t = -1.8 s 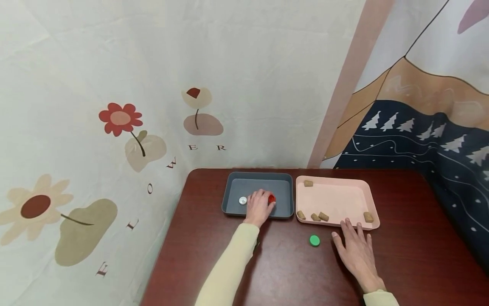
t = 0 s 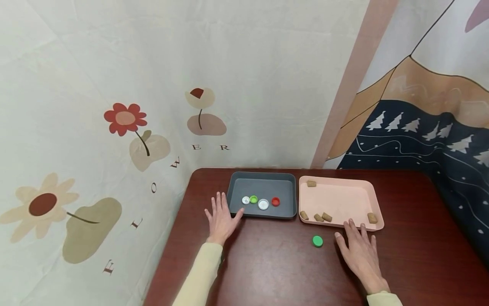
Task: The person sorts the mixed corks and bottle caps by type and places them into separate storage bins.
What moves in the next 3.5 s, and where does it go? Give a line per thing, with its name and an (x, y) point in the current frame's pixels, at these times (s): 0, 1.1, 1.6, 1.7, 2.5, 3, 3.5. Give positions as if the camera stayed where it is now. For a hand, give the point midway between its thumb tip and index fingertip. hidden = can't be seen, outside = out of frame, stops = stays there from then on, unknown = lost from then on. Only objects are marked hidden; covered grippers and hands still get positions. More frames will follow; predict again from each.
dark green bottle cap: (318, 241) (318, 241) (317, 241) (317, 241) (313, 232) (294, 214) (277, 206)
right hand: (335, 229) (315, 236) (311, 241) (312, 242) (307, 232) (287, 215) (270, 208)

